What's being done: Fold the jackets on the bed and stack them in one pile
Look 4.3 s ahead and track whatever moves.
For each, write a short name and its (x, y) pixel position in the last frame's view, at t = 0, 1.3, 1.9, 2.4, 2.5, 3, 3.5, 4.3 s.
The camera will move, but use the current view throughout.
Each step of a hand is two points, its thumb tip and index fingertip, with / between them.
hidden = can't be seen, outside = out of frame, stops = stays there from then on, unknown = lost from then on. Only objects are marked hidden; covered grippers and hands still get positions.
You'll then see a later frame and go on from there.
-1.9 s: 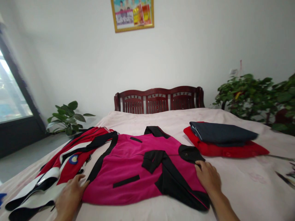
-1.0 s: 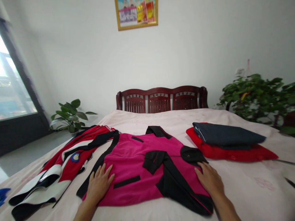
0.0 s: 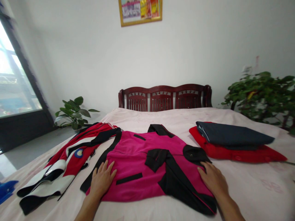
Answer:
left hand: (114, 171)/(113, 162) (114, 170)/(113, 161) (113, 171)/(113, 161) (113, 169)/(113, 163) (113, 164)/(113, 163) (115, 148)/(108, 149) (109, 143)/(107, 144) (133, 160)/(132, 152)
right hand: (200, 166)/(201, 162) (200, 166)/(201, 162) (200, 166)/(201, 162) (202, 165)/(201, 162) (205, 164)/(202, 160) (195, 152)/(200, 157) (192, 152)/(192, 153) (180, 165)/(180, 157)

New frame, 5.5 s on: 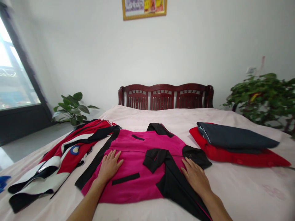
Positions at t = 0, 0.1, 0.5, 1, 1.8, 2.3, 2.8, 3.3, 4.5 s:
magenta and black jacket: (147, 165) (147, 165) (147, 165) (147, 165) (147, 165) (147, 165) (147, 165) (148, 156) (151, 157)
left hand: (121, 160)/(120, 151) (121, 160)/(120, 151) (122, 160)/(120, 151) (121, 160)/(121, 151) (121, 160)/(121, 151) (119, 159)/(119, 150) (86, 201)/(99, 184) (108, 157)/(112, 154) unknown
right hand: (183, 167)/(182, 159) (183, 167)/(182, 159) (183, 167)/(182, 160) (183, 167)/(181, 160) (183, 168)/(182, 160) (185, 162)/(183, 165) (179, 187)/(174, 179) (184, 161)/(182, 159) (188, 166)/(186, 164)

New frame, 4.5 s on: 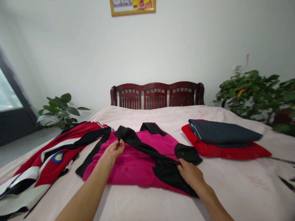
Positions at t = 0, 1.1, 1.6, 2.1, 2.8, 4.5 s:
right hand: (180, 165)/(178, 163) (181, 169)/(177, 167) (176, 167)/(175, 166) (180, 165)/(176, 162) (172, 164)/(170, 162) (165, 162)/(164, 159)

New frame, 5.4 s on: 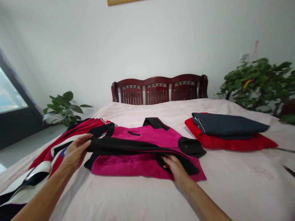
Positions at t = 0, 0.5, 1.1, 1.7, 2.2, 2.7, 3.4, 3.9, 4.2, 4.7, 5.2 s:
right hand: (163, 158)/(160, 153) (169, 172)/(162, 175) (167, 159)/(163, 159) (157, 150)/(155, 151) (156, 143)/(159, 148) (159, 150)/(155, 145) (157, 177)/(153, 161) (157, 175)/(154, 161) (157, 177)/(154, 161) (167, 171)/(166, 158) (173, 166)/(173, 154)

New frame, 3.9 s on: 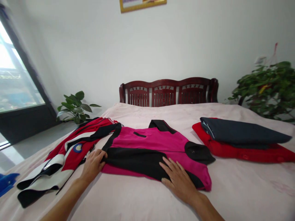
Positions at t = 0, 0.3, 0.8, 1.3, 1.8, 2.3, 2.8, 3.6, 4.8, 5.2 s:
left hand: (102, 160)/(106, 157) (113, 153)/(115, 153) (121, 158)/(123, 149) (121, 157)/(122, 149) (121, 156)/(123, 151) (122, 153)/(122, 152) (129, 132)/(132, 129) (130, 128)/(130, 125) (120, 130)/(121, 130) (119, 133)/(120, 132)
right hand: (163, 178)/(159, 163) (163, 180)/(159, 164) (173, 175)/(172, 161) (178, 170)/(179, 159) (178, 169)/(178, 158) (179, 170)/(178, 160) (141, 149)/(140, 144) unknown

